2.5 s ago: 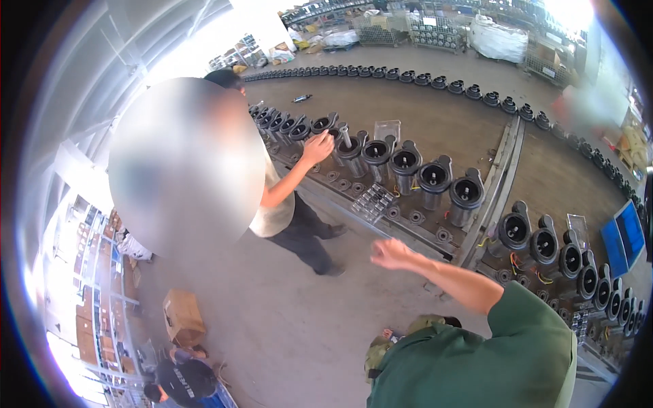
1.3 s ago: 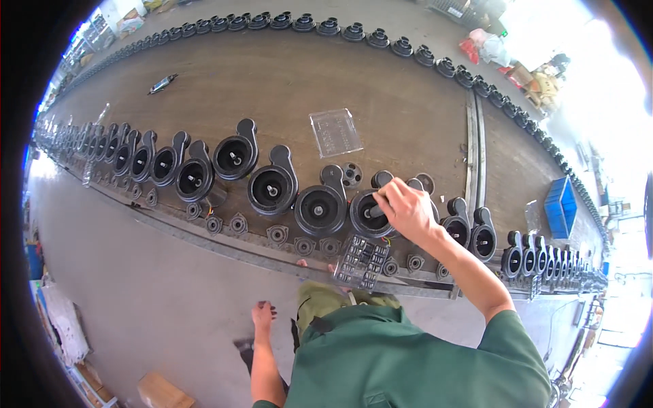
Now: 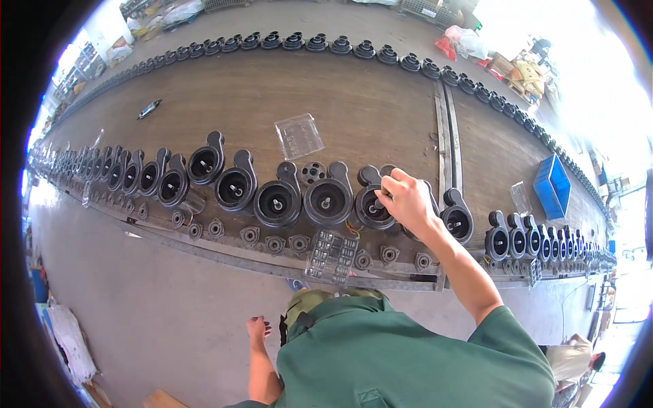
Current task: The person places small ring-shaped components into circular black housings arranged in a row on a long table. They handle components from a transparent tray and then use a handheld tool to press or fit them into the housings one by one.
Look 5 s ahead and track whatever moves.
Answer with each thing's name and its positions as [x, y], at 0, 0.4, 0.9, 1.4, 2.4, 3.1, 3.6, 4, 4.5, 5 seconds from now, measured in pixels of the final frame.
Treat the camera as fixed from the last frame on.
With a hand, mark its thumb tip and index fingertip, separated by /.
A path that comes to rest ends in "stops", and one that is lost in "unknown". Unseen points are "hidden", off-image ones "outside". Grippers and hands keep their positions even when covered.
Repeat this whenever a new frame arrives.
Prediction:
cylindrical metal press tool: [385, 199] [373, 203] [424, 188] [426, 210] [375, 196] [405, 193] [474, 223] [466, 218] [466, 215] [515, 240]
left hand: [261, 316]/[262, 318] [274, 324]/[274, 324] [285, 326]/[285, 326] [285, 298]/[286, 299] [306, 338]/[306, 339] [301, 314]/[301, 314] [295, 318]/[295, 320] [300, 301]/[300, 302] [319, 308]/[318, 310] [317, 310]/[316, 311]
right hand: [378, 195]/[388, 192] [365, 203]/[374, 201] [413, 182]/[423, 182] [421, 207]/[429, 209] [367, 194]/[371, 191] [395, 181]/[400, 177] [474, 210]/[480, 212] [459, 213]/[465, 215] [457, 211]/[461, 210] [514, 231]/[518, 235]

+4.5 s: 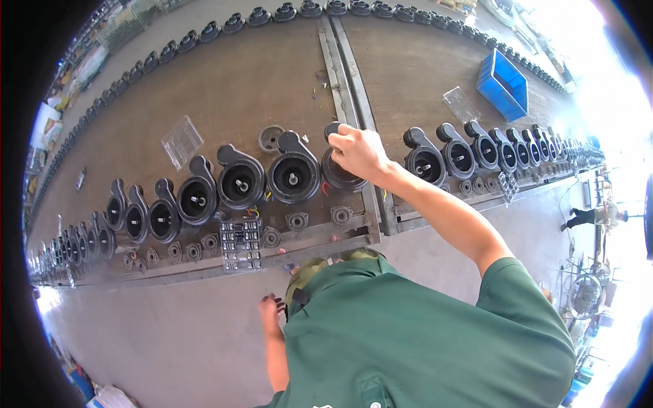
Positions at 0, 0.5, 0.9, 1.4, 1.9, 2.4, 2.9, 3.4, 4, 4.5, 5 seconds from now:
cylindrical metal press tool: [342, 153] [434, 159] [430, 159] [425, 156] [470, 155] [462, 150] [458, 151] [502, 139] [489, 145] [501, 138] [465, 150]
left hand: [271, 294]/[274, 295] [271, 295]/[273, 297] [265, 275]/[266, 276] [299, 277]/[298, 279] [349, 296]/[346, 298] [350, 269]/[348, 270] [360, 270]/[360, 273] [371, 275]/[368, 276] [379, 286]/[376, 288] [372, 269]/[370, 270] [375, 290]/[375, 291]
right hand: [335, 151]/[341, 147] [435, 148]/[442, 150] [424, 154]/[432, 156] [422, 153]/[430, 154] [469, 147]/[476, 148] [459, 145]/[465, 147] [452, 146]/[459, 148] [506, 121]/[504, 123] [487, 137]/[485, 137] [501, 125]/[498, 127] [463, 140]/[461, 144]

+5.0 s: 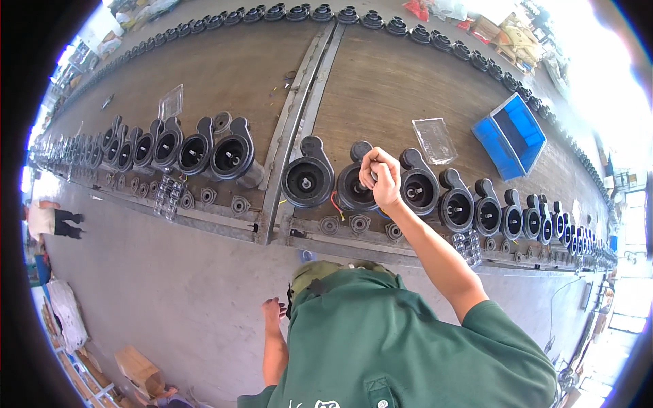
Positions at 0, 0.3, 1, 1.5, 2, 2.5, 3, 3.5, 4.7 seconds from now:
cylindrical metal press tool: [370, 177] [372, 183] [480, 209] [465, 210] [472, 205] [501, 215] [493, 214] [532, 221] [549, 225]
left hand: [276, 298]/[278, 299] [278, 292]/[279, 293] [296, 290]/[295, 291] [301, 293]/[301, 294] [318, 281]/[317, 282] [354, 317]/[352, 318] [362, 306]/[360, 306] [354, 286]/[352, 288] [397, 328]/[396, 329]
right hand: [373, 166]/[366, 169] [373, 174]/[367, 178] [494, 194]/[492, 193] [467, 203]/[462, 205] [477, 194]/[471, 197] [506, 205]/[504, 207] [494, 209]/[489, 212] [543, 212]/[543, 207] [554, 216]/[555, 218]

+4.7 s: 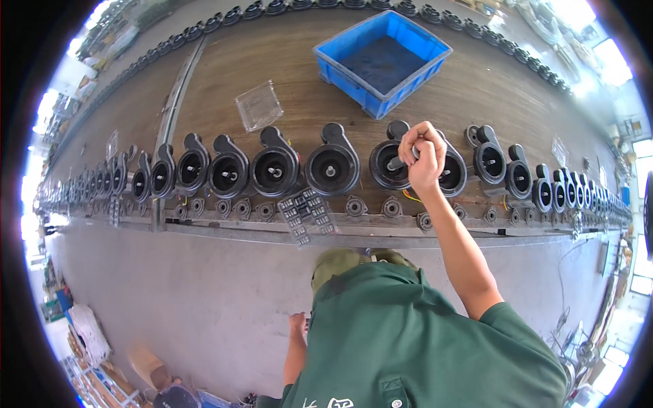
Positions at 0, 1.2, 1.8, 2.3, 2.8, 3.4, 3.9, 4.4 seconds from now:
cylindrical metal press tool: [404, 159] [457, 172] [445, 163] [508, 160] [501, 159] [519, 152] [538, 175] [527, 174]
left hand: [302, 309]/[305, 310] [327, 294]/[329, 294] [349, 290]/[350, 289] [340, 275]/[340, 277] [342, 263]/[342, 264] [385, 295]/[384, 294] [388, 304]/[388, 305] [399, 261]/[397, 262]
right hand: [417, 141]/[412, 144] [460, 160]/[453, 162] [444, 157]/[439, 163] [521, 146]/[515, 144] [501, 152]/[497, 154] [523, 137]/[522, 141] [539, 163]/[538, 167] [526, 171]/[523, 174]

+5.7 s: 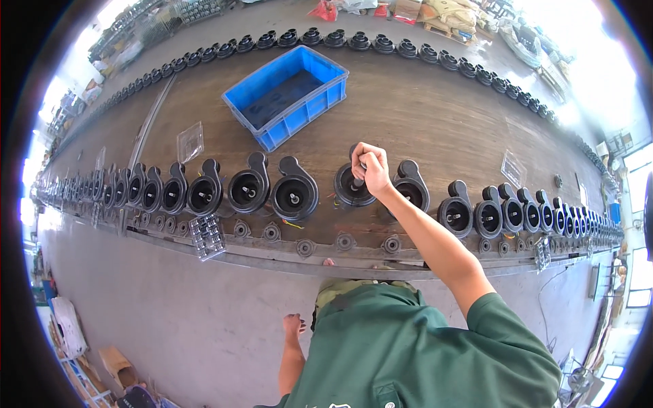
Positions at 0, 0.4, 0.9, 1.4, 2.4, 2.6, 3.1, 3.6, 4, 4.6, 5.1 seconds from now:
cylindrical metal press tool: [361, 173] [365, 174] [457, 188] [467, 214] [485, 209] [475, 213] [464, 213] [476, 212] [499, 216] [494, 220] [528, 212]
left hand: [299, 314]/[300, 316] [301, 309]/[303, 310] [297, 304]/[298, 306] [302, 285]/[302, 287] [358, 332]/[357, 332] [362, 344]/[361, 346] [356, 301]/[355, 302] [342, 318]/[341, 320] [351, 309]/[349, 310] [356, 302]/[353, 304] [374, 316]/[371, 316]
right hand: [362, 158]/[357, 164] [362, 165]/[358, 171] [473, 175]/[467, 177] [472, 205]/[467, 208] [491, 200]/[489, 205] [482, 203]/[480, 210] [464, 211]/[462, 215] [483, 203]/[479, 209] [503, 210]/[501, 210] [496, 214]/[492, 216] [531, 204]/[529, 208]

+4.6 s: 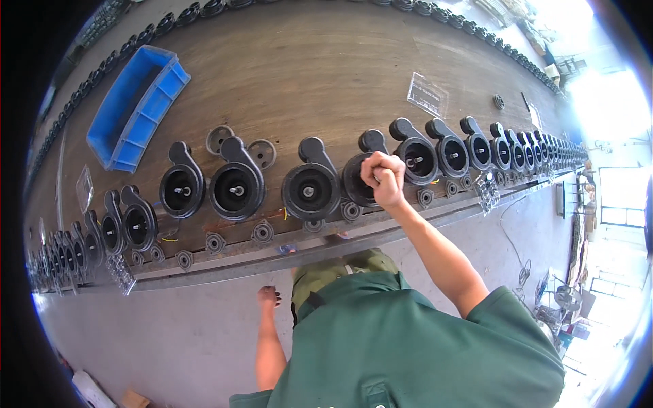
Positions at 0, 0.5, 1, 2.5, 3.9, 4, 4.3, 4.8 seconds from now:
cylindrical metal press tool: [375, 178] [435, 157] [422, 158] [501, 144] [505, 149] [506, 151] [512, 145] [530, 156]
left hand: [271, 286]/[271, 287] [292, 298]/[291, 296] [311, 307]/[312, 307] [371, 305]/[368, 305] [378, 270]/[375, 271] [388, 272]/[384, 271] [415, 285]/[411, 286] [408, 271]/[408, 274]
right hand: [377, 169]/[370, 173] [440, 144]/[436, 150] [422, 149]/[418, 155] [503, 132]/[500, 136] [506, 144]/[503, 149] [507, 147]/[504, 151] [513, 141]/[512, 145] [533, 148]/[530, 150]

